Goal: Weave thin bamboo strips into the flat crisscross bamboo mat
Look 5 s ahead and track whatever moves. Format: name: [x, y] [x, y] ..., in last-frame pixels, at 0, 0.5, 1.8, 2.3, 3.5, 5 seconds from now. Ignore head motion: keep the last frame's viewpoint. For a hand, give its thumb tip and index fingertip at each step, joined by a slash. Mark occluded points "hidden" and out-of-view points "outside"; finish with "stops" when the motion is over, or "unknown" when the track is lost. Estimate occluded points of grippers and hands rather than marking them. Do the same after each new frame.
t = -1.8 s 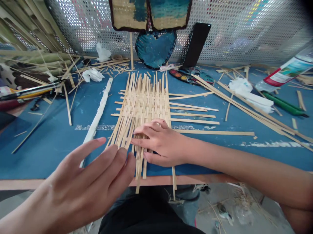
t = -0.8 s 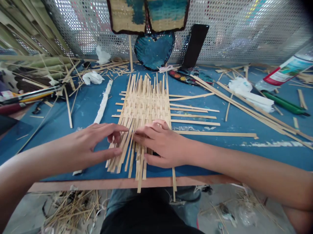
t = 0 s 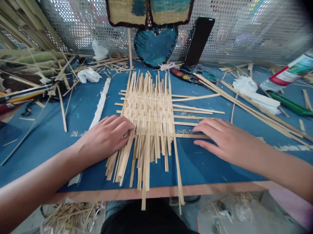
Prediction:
long thin bamboo strip: [192, 136] [190, 136] [180, 136] [186, 136] [192, 138] [192, 139]
left hand: [130, 134]/[133, 131] [129, 132]/[128, 132] [129, 134]/[132, 131] [126, 163]/[130, 132] [116, 184]/[124, 165] [118, 168]/[123, 162]
right hand: [193, 140]/[192, 133] [194, 140]/[192, 135] [183, 131]/[186, 138] [173, 132]/[171, 133] [141, 155]/[126, 150] [140, 153]/[125, 149]

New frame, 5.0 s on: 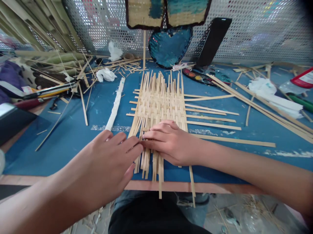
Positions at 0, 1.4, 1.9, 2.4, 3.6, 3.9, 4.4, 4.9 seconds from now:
long thin bamboo strip: [206, 138] [209, 138] [210, 138] [210, 138] [200, 136] [202, 137] [199, 136] [195, 136]
right hand: [154, 149]/[140, 144] [156, 147]/[142, 144] [154, 147]/[138, 140] [156, 144]/[139, 135] [204, 134]/[202, 132] [211, 136]/[211, 140] [207, 133]/[209, 139] [200, 136]/[199, 134]

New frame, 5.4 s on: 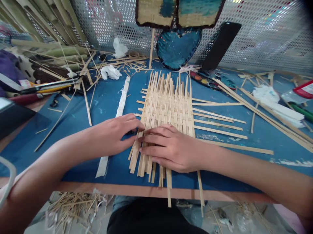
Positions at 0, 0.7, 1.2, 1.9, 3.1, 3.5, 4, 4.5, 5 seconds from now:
long thin bamboo strip: [208, 142] [211, 140] [217, 142] [217, 142] [222, 145] stops
woven bamboo mat: [167, 119] [170, 119] [174, 119] [174, 120] [176, 121] stops
left hand: [138, 135]/[145, 133] [137, 141]/[142, 148] [142, 149]/[147, 150] [148, 186]/[140, 157] [149, 160]/[147, 158] [149, 178]/[146, 157] [145, 177]/[140, 159] [134, 168]/[141, 161] [142, 166]/[146, 152]
right hand: [152, 159]/[139, 151] [160, 158]/[149, 155] [160, 161]/[152, 157] [162, 158]/[151, 156] [164, 158]/[153, 156] [162, 159]/[149, 155] [162, 159]/[150, 156] [162, 161]/[148, 156] [162, 155]/[151, 145]

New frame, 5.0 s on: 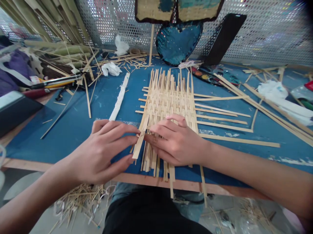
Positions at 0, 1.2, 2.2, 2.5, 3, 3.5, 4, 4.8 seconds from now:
long thin bamboo strip: [211, 137] [211, 137] [205, 136] [204, 136] [202, 136] [205, 136] [200, 134] [184, 118]
left hand: [132, 154]/[138, 143] [145, 124]/[144, 125] [143, 126]/[141, 126] [142, 126]/[139, 125] [139, 123]/[139, 122] [139, 123]/[139, 123] [138, 124]/[139, 123] [139, 124]/[140, 118]
right hand: [153, 146]/[144, 137] [226, 137]/[226, 140] [220, 135]/[219, 139] [217, 133]/[216, 138] [210, 138]/[210, 137] [214, 139]/[214, 141] [211, 132]/[210, 136] [191, 134]/[185, 115]

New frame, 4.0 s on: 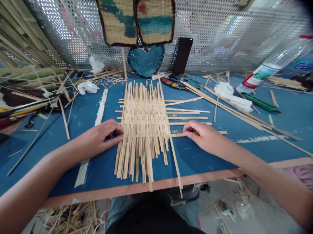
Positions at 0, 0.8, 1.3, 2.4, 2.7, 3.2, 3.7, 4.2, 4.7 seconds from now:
long thin bamboo strip: [176, 135] [162, 124] [166, 123] [169, 126] [169, 126] [169, 129] [193, 123] [189, 123] [200, 121]
woven bamboo mat: [144, 125] [144, 121] [143, 120] [142, 122] [144, 123] [143, 122] [142, 119] stops
left hand: [121, 137]/[122, 136] [122, 137]/[123, 131] [116, 130]/[123, 127] [117, 139]/[120, 135] [120, 136]/[122, 134] [117, 139]/[120, 136] [120, 134]/[116, 136] [117, 130]/[113, 134] [116, 128]/[116, 122]
right hand: [185, 131]/[186, 135] [170, 137]/[163, 121] [169, 129]/[163, 121] [175, 126]/[174, 126] [175, 126]/[175, 127] [173, 130]/[173, 131] [139, 130]/[133, 127] [128, 131]/[119, 129] [132, 128]/[122, 125]

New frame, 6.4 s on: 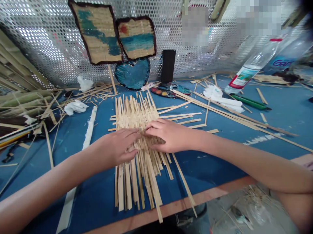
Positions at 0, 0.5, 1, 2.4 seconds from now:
long thin bamboo strip: [210, 131] [206, 136] [169, 142] [169, 138]
left hand: [138, 150]/[140, 138] [136, 145]/[140, 138] [138, 144]/[141, 138] [150, 144]/[154, 136]
right hand: [149, 148]/[145, 137] [147, 146]/[146, 139] [168, 140]/[160, 132] [172, 139]/[167, 137]

